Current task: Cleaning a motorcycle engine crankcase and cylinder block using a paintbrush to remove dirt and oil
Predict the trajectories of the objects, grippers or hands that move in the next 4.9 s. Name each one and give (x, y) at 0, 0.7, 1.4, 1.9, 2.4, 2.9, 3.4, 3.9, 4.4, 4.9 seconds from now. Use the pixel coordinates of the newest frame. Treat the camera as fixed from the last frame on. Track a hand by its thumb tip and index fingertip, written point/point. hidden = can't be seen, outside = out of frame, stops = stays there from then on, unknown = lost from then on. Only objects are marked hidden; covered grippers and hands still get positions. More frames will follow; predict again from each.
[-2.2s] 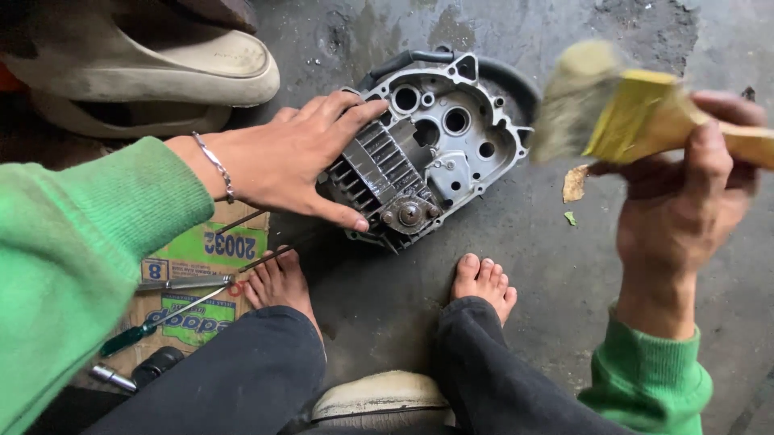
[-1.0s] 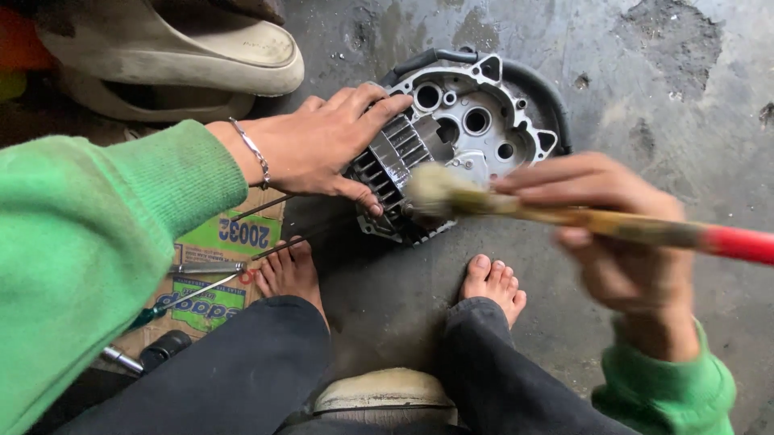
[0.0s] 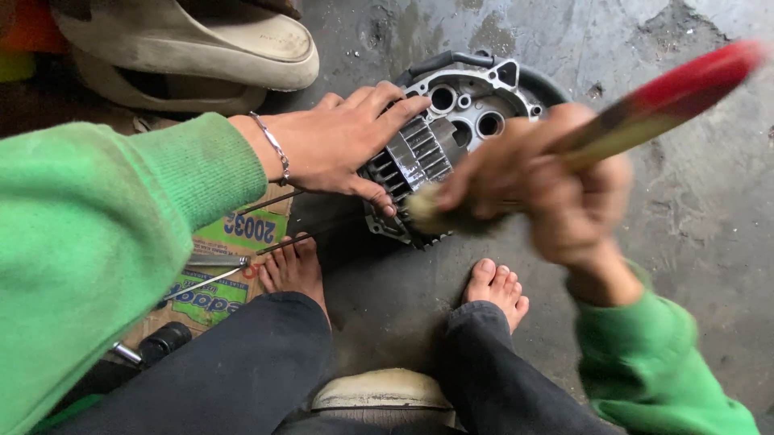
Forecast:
paintbrush with red-tipped wooden handle: (574, 147) (570, 148) (540, 180) (522, 192) (566, 158) (602, 192) (581, 205) (539, 205) (548, 213) (529, 213)
left hand: (392, 215)/(427, 102) (394, 215)/(427, 102) (392, 215)/(427, 104) (394, 216)/(427, 101) (394, 215)/(426, 100) (393, 215)/(426, 100) (396, 210)/(427, 100) (398, 208)/(421, 90) (398, 210)/(419, 88) (398, 217)/(427, 92)
right hand: (526, 167)/(521, 179) (533, 158)/(545, 187) (491, 187)/(510, 215) (479, 207)/(480, 227) (532, 140)/(527, 178) (600, 168)/(565, 186) (582, 198)/(543, 186) (544, 230)/(512, 193) (521, 236)/(522, 211) (508, 231)/(505, 205)

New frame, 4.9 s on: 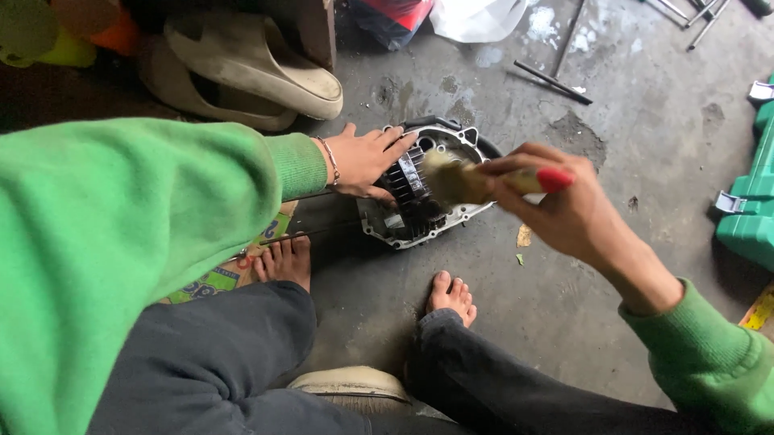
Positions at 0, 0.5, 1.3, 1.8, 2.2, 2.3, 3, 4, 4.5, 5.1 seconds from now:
paintbrush with red-tipped wooden handle: (493, 182) (486, 208) (495, 195) (486, 174) (470, 183) (497, 175) (514, 172) (525, 182) (523, 181) (530, 173)
finned metal cylinder block: (408, 185) (411, 177) (418, 175) (412, 168) (411, 167) (414, 172) (416, 184) (401, 187) stops
left hand: (395, 209)/(427, 127) (393, 210)/(432, 130) (390, 190)/(421, 126) (395, 181)/(422, 119) (375, 176)/(423, 121) (366, 161)/(438, 125) (389, 175)/(405, 134) (391, 182)/(366, 175) (391, 187)/(374, 177) (397, 175)/(363, 160)
right hand: (482, 191)/(481, 179) (484, 202)/(479, 198) (490, 197)/(483, 191) (490, 190)/(469, 171) (479, 206)/(453, 179) (501, 190)/(485, 178) (515, 186)/(503, 170) (522, 193)/(517, 184) (520, 194)/(519, 184) (520, 178)/(515, 167)

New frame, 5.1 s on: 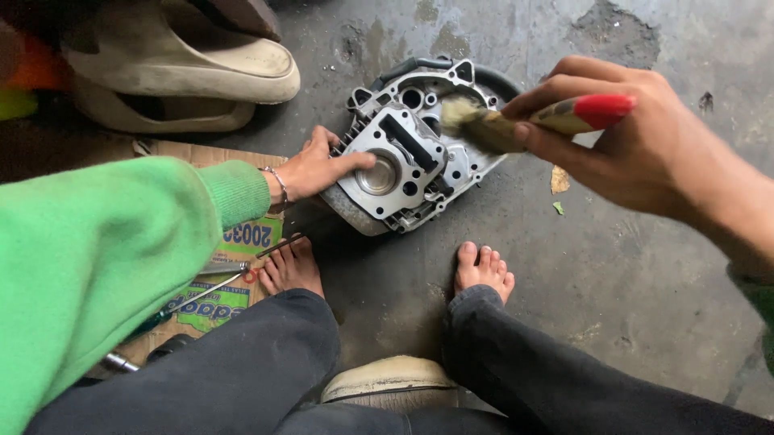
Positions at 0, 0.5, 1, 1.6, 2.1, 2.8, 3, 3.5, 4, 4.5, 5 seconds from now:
paintbrush with red-tipped wooden handle: (532, 122) (464, 143) (455, 112) (437, 83) (447, 55) (461, 101) (448, 76) (491, 91) (467, 75) (447, 74) (419, 77)
finned metal cylinder block: (385, 169) (365, 174) (356, 167) (367, 169) stops
silver engine crankcase half with long studs: (445, 140) (445, 140) (434, 134) (449, 133) (449, 132) (442, 120) (456, 140) (446, 129) (458, 140) (453, 135) (452, 141)
left hand: (373, 155)/(338, 142) (349, 127)/(338, 155) (355, 223)/(340, 145) (332, 210)/(344, 135) (336, 209)/(344, 137) stops
right hand: (518, 134)/(510, 117) (451, 156)/(453, 147) (450, 126)/(451, 111) (442, 101)/(426, 89) (451, 66)/(442, 65) (452, 99)/(457, 108) (439, 78)/(444, 76) (476, 82)/(487, 86) (461, 82)/(458, 82) (442, 90)/(446, 97) (400, 87)/(409, 98)

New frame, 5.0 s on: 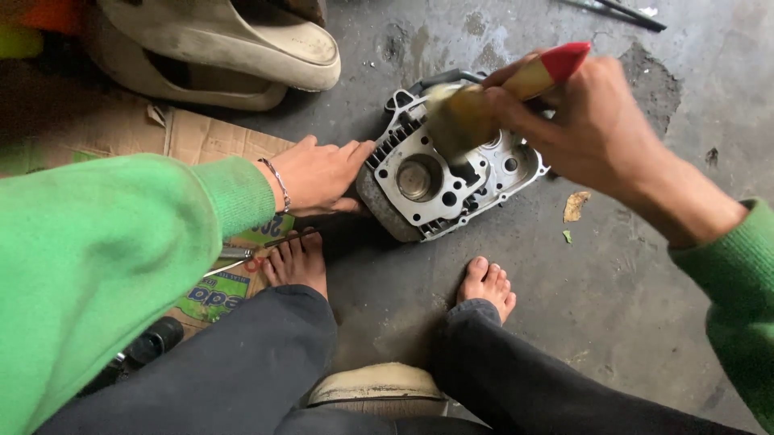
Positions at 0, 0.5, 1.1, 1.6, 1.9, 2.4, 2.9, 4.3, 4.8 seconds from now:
paintbrush with red-tipped wooden handle: (502, 94) (447, 137) (489, 144) (519, 164) (536, 176) (541, 157) (553, 127) (576, 121) (520, 199)
silver engine crankcase half with long studs: (484, 157) (465, 105) (468, 122) (477, 130) (479, 139) (480, 133) (484, 151) (482, 154) (481, 147)
left hand: (363, 208)/(372, 140) (367, 202)/(367, 144) (369, 202)/(363, 150) (359, 217)/(333, 189) (355, 210)/(331, 190) (351, 214)/(333, 191) (348, 217)/(330, 192) (343, 211)/(330, 180) (319, 207)/(321, 182)
right hand: (482, 101)/(485, 113) (441, 148)/(431, 136) (482, 149)/(475, 142) (521, 189)/(492, 175) (525, 190)/(510, 188) (534, 175)/(516, 161) (552, 142)/(530, 127) (581, 104)/(557, 119) (525, 193)/(510, 190)

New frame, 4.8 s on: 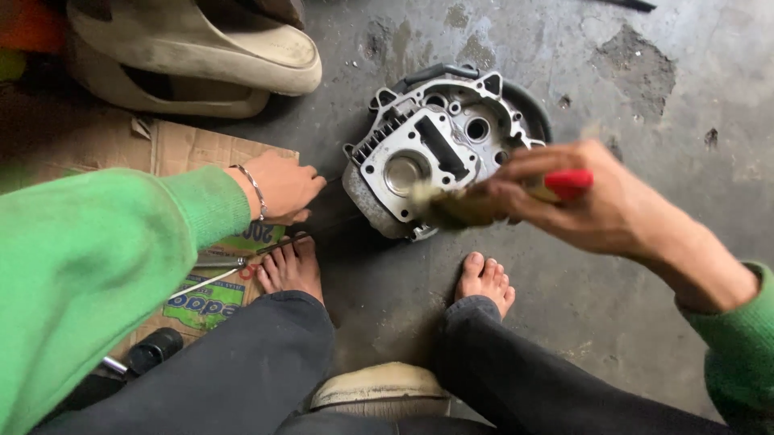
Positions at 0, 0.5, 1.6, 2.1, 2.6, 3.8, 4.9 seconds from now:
paintbrush with red-tipped wooden handle: (502, 197) (489, 203) (387, 212) (370, 252) (363, 266) (361, 154) (370, 49)
silver engine crankcase half with long studs: (470, 143) (470, 139) (491, 135) stops
left hand: (308, 213)/(309, 188) (311, 210)/(313, 185) (381, 228)/(398, 221) (356, 251)/(362, 260) (365, 278)/(351, 287) (357, 180)/(354, 157) (393, 57)/(352, 40)
right hand: (507, 191)/(492, 188) (486, 229)/(468, 217) (444, 235)/(461, 148) (423, 240)/(457, 148) (424, 231)/(455, 149) stops

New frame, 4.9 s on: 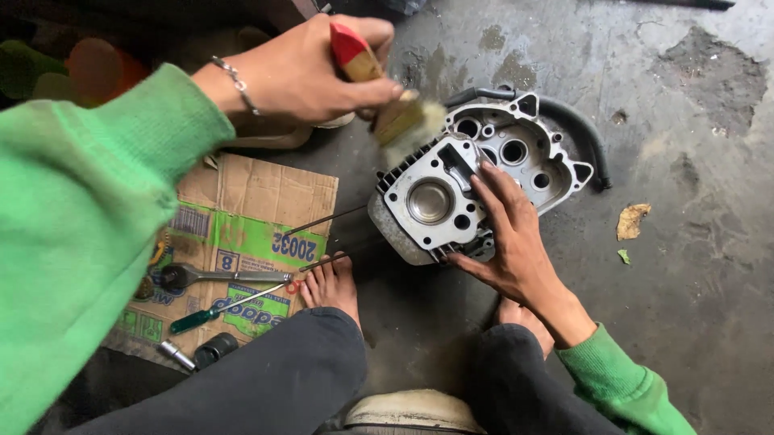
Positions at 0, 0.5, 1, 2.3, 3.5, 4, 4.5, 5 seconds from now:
paintbrush with red-tipped wooden handle: (381, 91) (403, 68) (467, 104) (486, 158) (518, 163) (496, 228) (428, 228) (381, 156)
finned metal cylinder block: (431, 199) (432, 198) (435, 199) (433, 207) (430, 209) (429, 226) (445, 192) (438, 198)
left hand: (404, 95)/(362, 85) (427, 77)/(386, 61) (453, 128)/(456, 97) (470, 176)/(494, 167) (482, 167)/(526, 158) (528, 222)/(495, 245) (432, 247)/(413, 235) (409, 165)/(371, 162)
right hand: (445, 257)/(474, 178) (446, 256)/(475, 178) (458, 261)/(513, 179) (468, 256)/(509, 188) (469, 254)/(509, 191) (474, 254)/(502, 195) (469, 252)/(508, 192) (469, 253)/(508, 189)

